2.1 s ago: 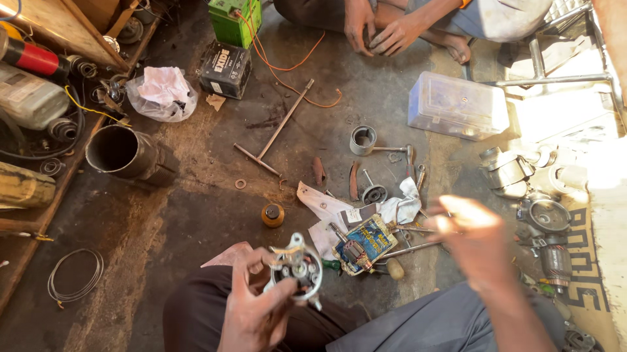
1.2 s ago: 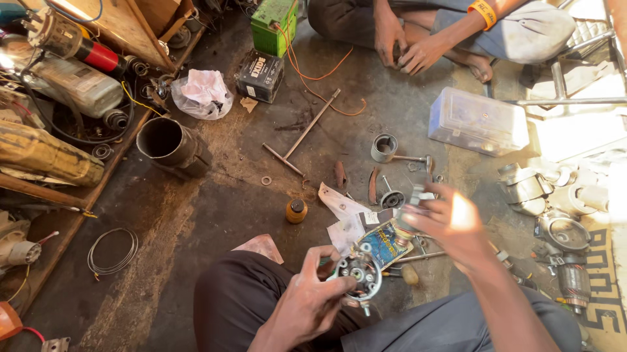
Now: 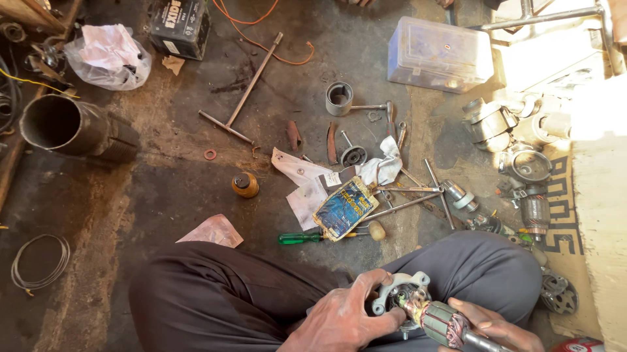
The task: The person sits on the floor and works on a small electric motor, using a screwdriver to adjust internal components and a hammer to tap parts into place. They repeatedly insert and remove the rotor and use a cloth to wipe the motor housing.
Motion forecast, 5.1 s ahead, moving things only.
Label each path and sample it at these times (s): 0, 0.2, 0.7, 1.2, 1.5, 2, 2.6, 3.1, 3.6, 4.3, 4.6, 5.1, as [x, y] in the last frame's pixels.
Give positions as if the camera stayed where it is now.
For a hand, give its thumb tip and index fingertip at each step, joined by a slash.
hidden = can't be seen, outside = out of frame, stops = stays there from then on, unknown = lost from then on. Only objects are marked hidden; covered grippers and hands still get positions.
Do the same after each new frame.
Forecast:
copper-wound motor rotor: [443, 323] [441, 326] [434, 326] [436, 328] [441, 330] [449, 334] [437, 323] [434, 320] [432, 323] [449, 347] [440, 328] [422, 306]
left hand: [382, 330]/[403, 321] [383, 331]/[404, 323] [386, 327]/[403, 318] [385, 324]/[404, 317] [388, 324]/[403, 313] [392, 327]/[407, 316] [390, 319]/[395, 294] [383, 321]/[401, 307] [385, 325]/[403, 306] [391, 330]/[405, 317] [395, 323]/[403, 311] [388, 315]/[396, 301]
right hand: [465, 344]/[468, 311] [479, 332]/[451, 308] [463, 333]/[445, 310] [465, 339]/[442, 308] [472, 340]/[447, 312] [484, 343]/[467, 324] [439, 344]/[456, 335] [433, 342]/[451, 334] [429, 343]/[445, 332] [463, 349]/[451, 322] [449, 347]/[468, 317] [419, 326]/[457, 289]

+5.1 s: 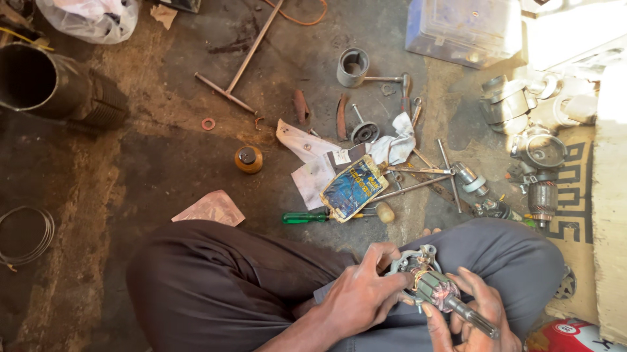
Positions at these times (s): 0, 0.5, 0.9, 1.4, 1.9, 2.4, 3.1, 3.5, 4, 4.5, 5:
copper-wound motor rotor: [437, 289] [432, 277] [428, 269] [429, 269] [430, 279] [436, 283] [422, 263] stops
screwdriver with fat beige handle: [384, 212] [384, 212] [384, 212] [384, 212] [384, 212] [386, 215] [617, 282] [536, 327] [477, 312] [488, 308] [494, 303]
right hand: [429, 307]/[472, 274] [442, 295]/[450, 262] [436, 287]/[441, 254] [431, 289]/[439, 261] [440, 172]/[428, 156] [398, 226]/[383, 210] outside/[581, 262] [500, 342]/[509, 307] [445, 323]/[454, 294] [460, 323]/[464, 297] [475, 326]/[475, 302]

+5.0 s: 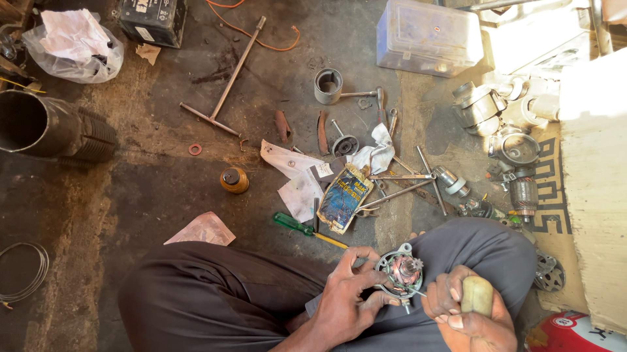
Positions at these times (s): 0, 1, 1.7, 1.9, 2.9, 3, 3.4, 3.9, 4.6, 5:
round metal motor end housing: [398, 275] [401, 278] [401, 280] [399, 280] [380, 269] [373, 265] [340, 250] [335, 244] [331, 243] [327, 244]
copper-wound motor rotor: [406, 269] [394, 278] [363, 226] stops
screwdriver with fat beige handle: [475, 297] [473, 301] [467, 306] [477, 307] [357, 168] [353, 168] [350, 174] stops
left hand: [387, 299]/[389, 281] [389, 301]/[389, 288] [387, 305]/[404, 282] [383, 301]/[405, 278] [367, 299]/[379, 269] [361, 292]/[370, 263] [331, 273]/[321, 242] [332, 270]/[314, 245] [330, 269]/[312, 238] [331, 268]/[308, 236]
right hand: [461, 322]/[459, 298] [456, 323]/[456, 302] [447, 327]/[448, 301] [455, 329]/[456, 304] [359, 179]/[358, 146] [353, 168]/[352, 135] [377, 234]/[379, 219] [344, 269]/[340, 245] [345, 247]/[333, 231] [337, 243]/[332, 231]

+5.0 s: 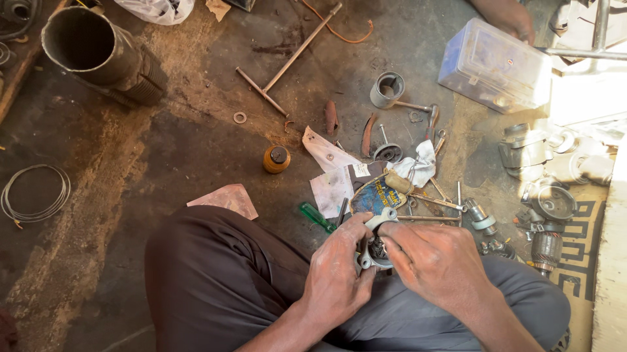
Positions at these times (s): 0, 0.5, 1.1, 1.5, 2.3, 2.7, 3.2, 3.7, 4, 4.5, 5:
round metal motor end housing: [378, 243] [379, 243] [378, 241] [381, 240] [334, 209] [339, 215] [348, 217] [345, 218] [348, 219] [355, 220] [361, 226]
left hand: [372, 268]/[365, 231] [374, 267]/[364, 231] [371, 269]/[363, 231] [372, 264]/[373, 237] [343, 228]/[325, 203] [336, 237]/[328, 209] [348, 244]/[341, 212] [344, 244]/[335, 216] [344, 248]/[341, 220] [349, 245]/[348, 222] [354, 254]/[356, 229]
right hand: [388, 245]/[387, 232] [390, 237]/[392, 224] [383, 248]/[386, 239] [426, 227]/[428, 218] [371, 196]/[367, 192] [376, 192]/[368, 180] [375, 229]/[366, 196] [370, 229]/[363, 198] [367, 236]/[374, 196] [363, 240]/[369, 227] [370, 239]/[374, 225]

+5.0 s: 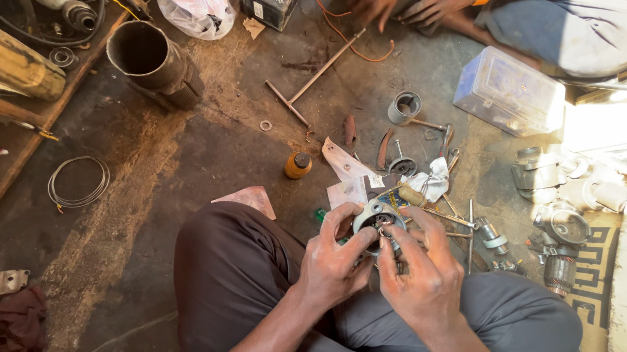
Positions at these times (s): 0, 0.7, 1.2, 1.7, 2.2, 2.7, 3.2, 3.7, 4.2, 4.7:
round metal motor end housing: [378, 228] [382, 231] [383, 234] [385, 241] [384, 244] [378, 233] [328, 199] [345, 213] [351, 215] [331, 207]
small metal pliers: [418, 246] [418, 246] [418, 246] [418, 246] [418, 246] [418, 246] [418, 246] [404, 243] [373, 262] [329, 288]
left hand: [369, 256]/[374, 230] [371, 258]/[378, 234] [373, 261]/[376, 228] [374, 270]/[380, 234] [372, 275]/[381, 240] [367, 262]/[377, 233] [342, 224]/[326, 203] [348, 238]/[341, 211] [348, 247]/[346, 216] [338, 229]/[328, 208]
right hand: [386, 241]/[391, 227] [389, 243]/[392, 230] [390, 248]/[393, 234] [393, 257]/[393, 244] [396, 260]/[392, 245] [423, 246]/[416, 227] [438, 224]/[431, 218] [426, 252]/[426, 247] [427, 246]/[430, 236] [354, 297]/[348, 292]

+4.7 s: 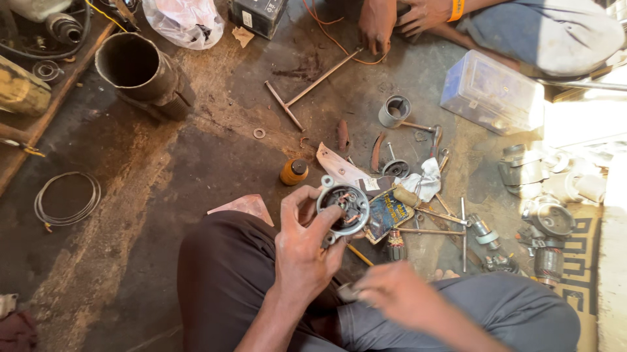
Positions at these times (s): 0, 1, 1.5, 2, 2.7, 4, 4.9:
round metal motor end housing: [343, 209] [347, 214] [350, 212] [356, 217] [371, 225] stops
small metal pliers: [349, 291] [347, 298] [411, 218] [402, 226] [388, 239] [391, 244] [399, 249]
left hand: [351, 231]/[341, 211] [352, 240]/[344, 214] [353, 239]/[347, 212] [359, 243]/[353, 217] [357, 244]/[364, 225] [364, 250]/[365, 224] [362, 251]/[367, 226]
right hand: [365, 297]/[359, 292] [358, 301]/[357, 291] [423, 233]/[401, 227] [414, 241]/[398, 228] [420, 265]/[404, 233] [402, 261]/[401, 242] [405, 264]/[406, 239]

